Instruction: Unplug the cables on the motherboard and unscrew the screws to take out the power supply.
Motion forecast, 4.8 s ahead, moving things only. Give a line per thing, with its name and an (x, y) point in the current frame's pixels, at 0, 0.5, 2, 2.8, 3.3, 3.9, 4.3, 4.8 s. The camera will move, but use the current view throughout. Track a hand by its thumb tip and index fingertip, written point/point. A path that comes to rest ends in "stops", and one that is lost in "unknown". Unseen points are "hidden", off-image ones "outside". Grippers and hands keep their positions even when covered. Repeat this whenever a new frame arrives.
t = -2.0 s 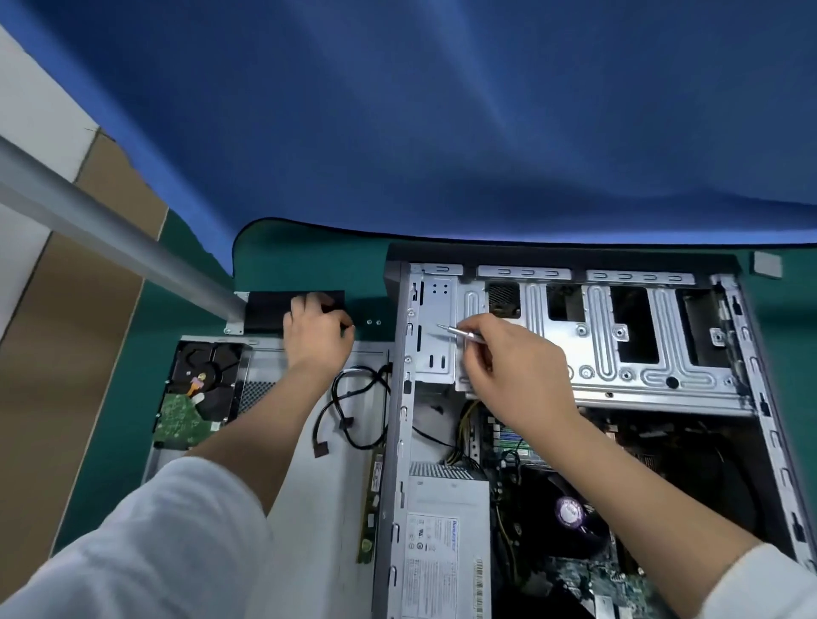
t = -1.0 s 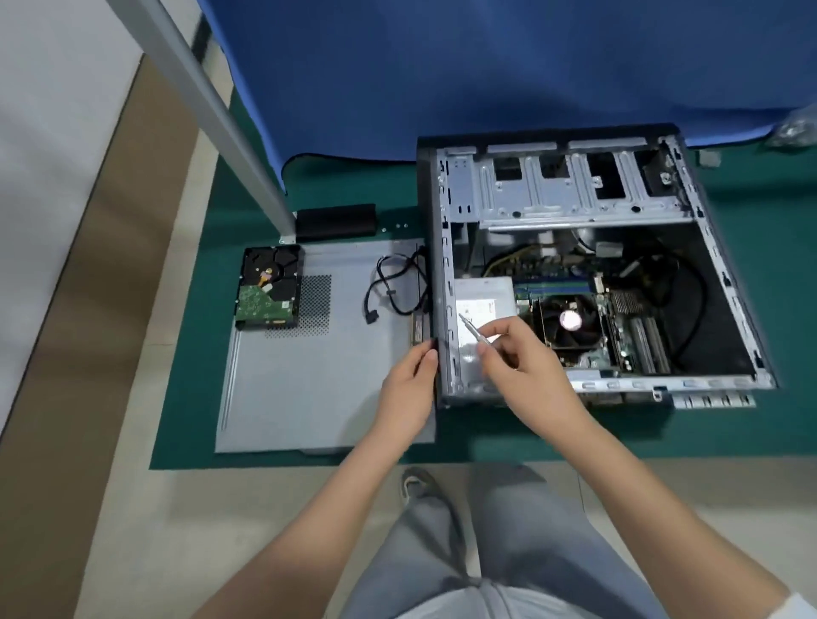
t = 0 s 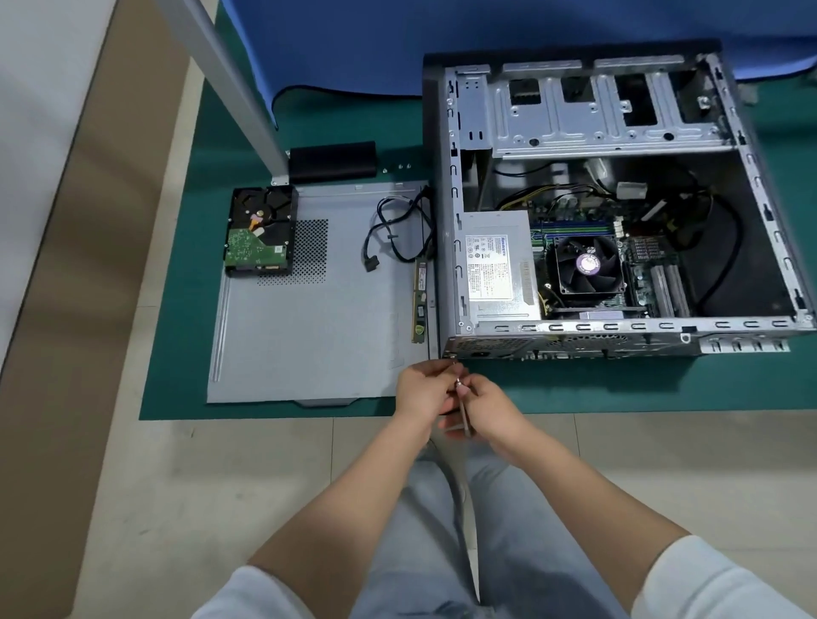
slim silver screwdriver: (463, 408) (456, 404) (456, 403) (465, 400) (460, 380) (421, 237) (469, 204) (505, 146)
small silver screw: (453, 357) (453, 358) (453, 358) (456, 364) (433, 322) (394, 249) (437, 220) (474, 167)
left hand: (459, 369)/(459, 366) (466, 364)/(456, 366) (470, 365)/(459, 364) (457, 363)/(457, 361) (431, 358)/(428, 355) (384, 249)/(392, 246) (440, 220)/(453, 216) (478, 161)/(484, 167)
right hand: (458, 382)/(450, 392) (452, 390)/(452, 391) (438, 411)/(451, 403) (442, 416)/(468, 399) (464, 391)/(460, 392) (398, 245)/(393, 233) (440, 215)/(429, 207) (475, 160)/(471, 161)

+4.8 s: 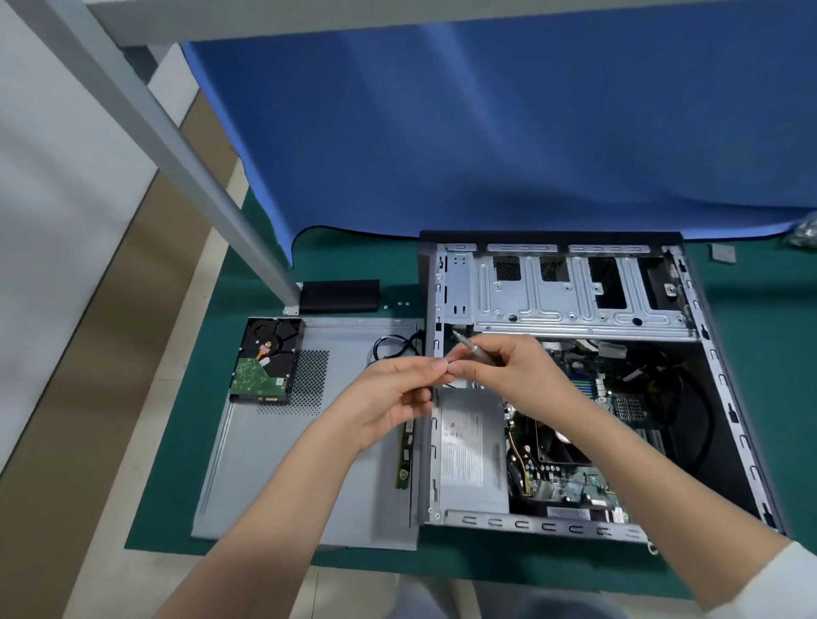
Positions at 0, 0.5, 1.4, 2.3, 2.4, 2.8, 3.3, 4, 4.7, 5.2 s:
slim silver screwdriver: (475, 348) (459, 286) (462, 279) (508, 327) stops
left hand: (447, 368)/(456, 366) (401, 297)/(400, 295) (400, 290)/(403, 288) (438, 343)/(417, 324) (445, 360)/(421, 331) (481, 386)/(467, 382) (505, 388)/(490, 400) stops
right hand: (446, 365)/(443, 363) (458, 283)/(451, 283) (456, 279)/(460, 274) (540, 348)/(532, 336) (538, 376)/(531, 368) (542, 452)/(534, 443) (554, 463)/(513, 451) (535, 461)/(536, 471) (532, 466)/(524, 475) (535, 469)/(530, 476)

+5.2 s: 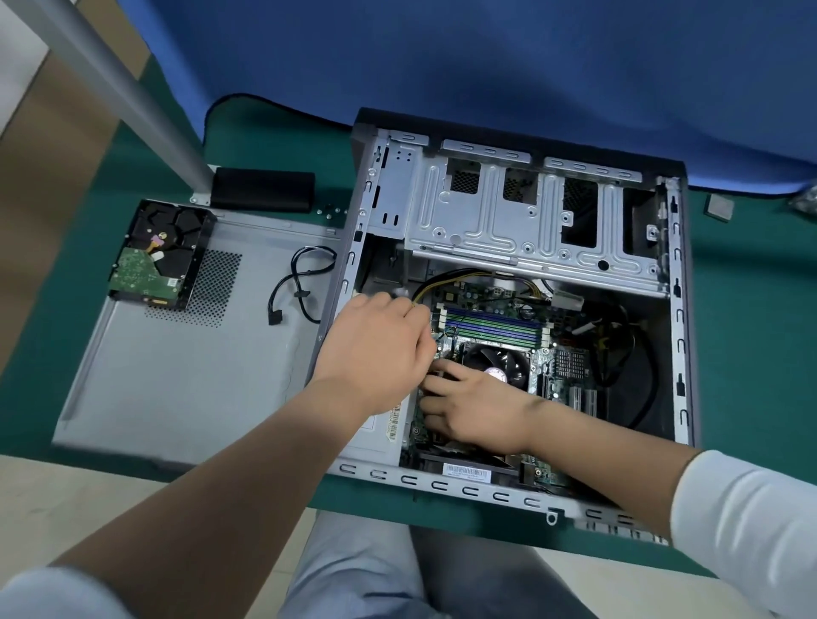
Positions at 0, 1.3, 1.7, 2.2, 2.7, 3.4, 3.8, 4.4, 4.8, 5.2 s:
yellow-black cable with small four-pin plug: hidden hidden hidden hidden hidden hidden hidden (482, 337) (486, 342) (474, 396)
left hand: (426, 321)/(411, 329) (427, 321)/(412, 330) (427, 322)/(410, 330) (427, 322)/(411, 332) (428, 321)/(411, 329) (427, 321)/(409, 333) (427, 321)/(409, 332) (426, 322)/(411, 336) (443, 310)/(414, 322) (492, 323)/(489, 323)
right hand: (453, 416)/(446, 422) (461, 422)/(441, 424) (459, 424)/(438, 422) (460, 427)/(440, 424) (460, 426)/(442, 423) (471, 438)/(439, 423) (466, 428)/(439, 420) (495, 342)/(481, 343) (484, 349)/(481, 334) (543, 326)/(534, 298)

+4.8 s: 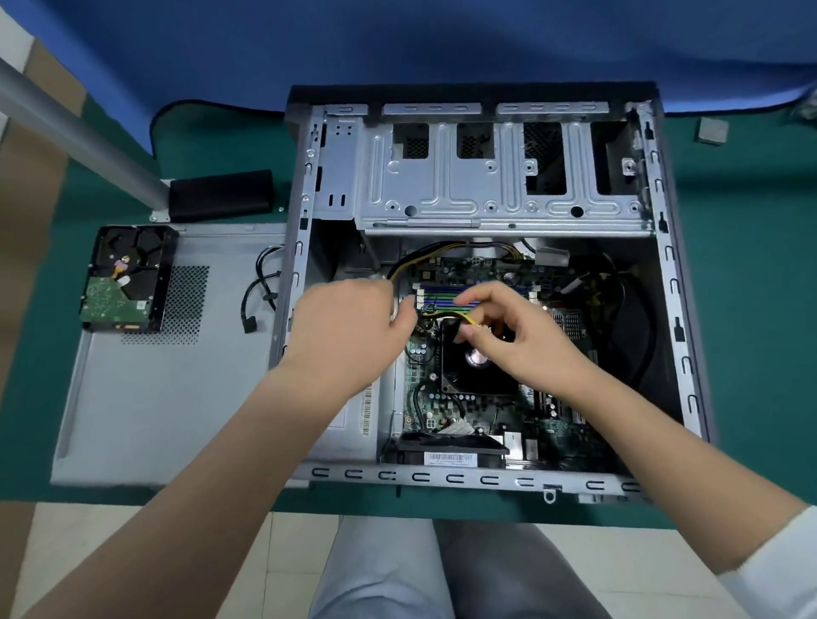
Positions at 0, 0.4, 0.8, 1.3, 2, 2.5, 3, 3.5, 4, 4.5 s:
yellow-black cable with small four-pin plug: (462, 318) (460, 378) stops
left hand: (406, 290)/(381, 309) (472, 297)/(470, 297) (502, 310)/(490, 309) (498, 321)/(495, 297) (519, 329)/(487, 298) (519, 327)/(488, 300) (490, 326)/(500, 299) (491, 332)/(496, 302) (484, 331)/(500, 301) (503, 328)/(491, 302)
right hand: (460, 326)/(454, 309) (526, 291)/(513, 263) (526, 285)/(530, 270) (533, 266)/(525, 243) (494, 251)/(523, 247) (498, 249)/(527, 233) (519, 268)/(525, 247) (525, 271)/(519, 234) (530, 267)/(517, 231) (489, 251)/(524, 243)

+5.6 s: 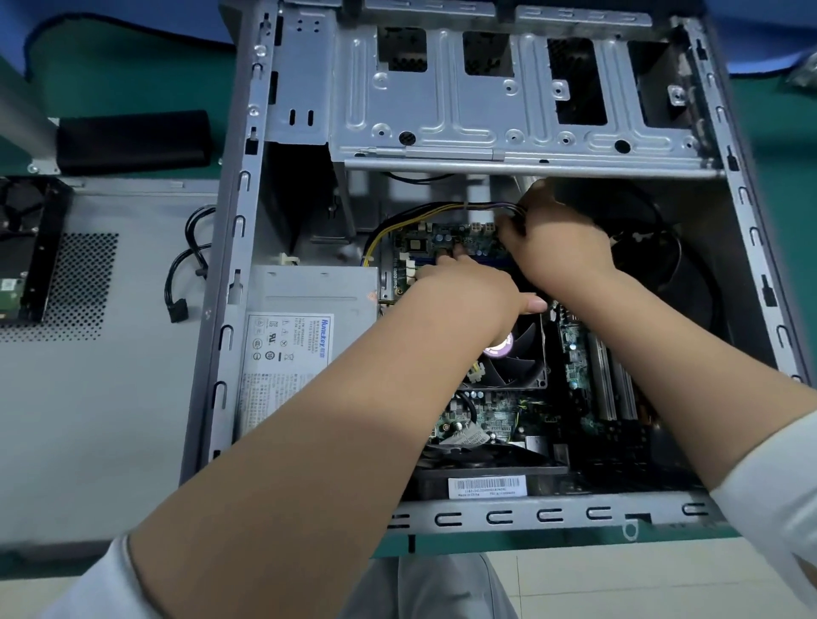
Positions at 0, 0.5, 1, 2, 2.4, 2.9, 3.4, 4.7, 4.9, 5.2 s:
right hand: (500, 210)/(533, 200) (491, 222)/(521, 218) (529, 230)/(528, 210) (491, 223)/(527, 204) (496, 216)/(516, 205) (505, 211)/(521, 205) (502, 223)/(517, 215) (505, 209)/(525, 197) (498, 213)/(510, 199) (498, 211)/(509, 197)

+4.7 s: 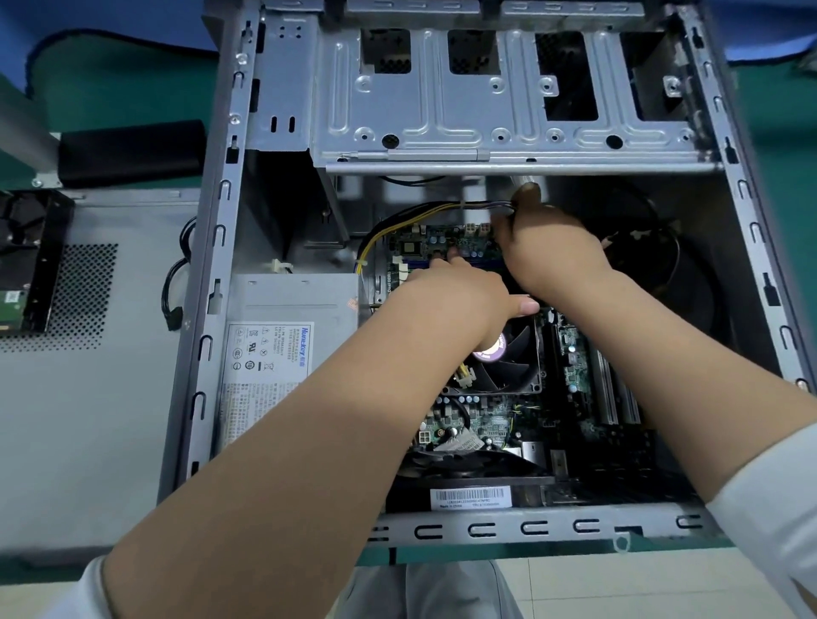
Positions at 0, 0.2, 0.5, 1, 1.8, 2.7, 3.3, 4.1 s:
gray power supply unit: (286, 371) (286, 371) (286, 371) (286, 371) (311, 371) (321, 311) (315, 295) (316, 306)
yellow-black cable with small four-pin plug: (465, 374) (465, 374) (465, 374) (465, 374) (436, 342) (373, 380) (420, 352) hidden
yellow-black main power cable bundle: (460, 204) (456, 207) (455, 208) (447, 188) (426, 192) (426, 192) (426, 192) hidden
left hand: (524, 301)/(482, 283) (524, 301)/(480, 282) (522, 301)/(479, 283) (501, 306)/(509, 279) (353, 477)/(348, 305) (299, 493)/(351, 371) (341, 404)/(358, 254) (251, 219)/(202, 159)
right hand: (499, 209)/(520, 196) (492, 213)/(505, 199) (492, 211)/(504, 196) (487, 208)/(499, 202) (434, 376)/(419, 366) (460, 368)/(447, 378) (441, 363)/(416, 364) (261, 457)/(296, 207)

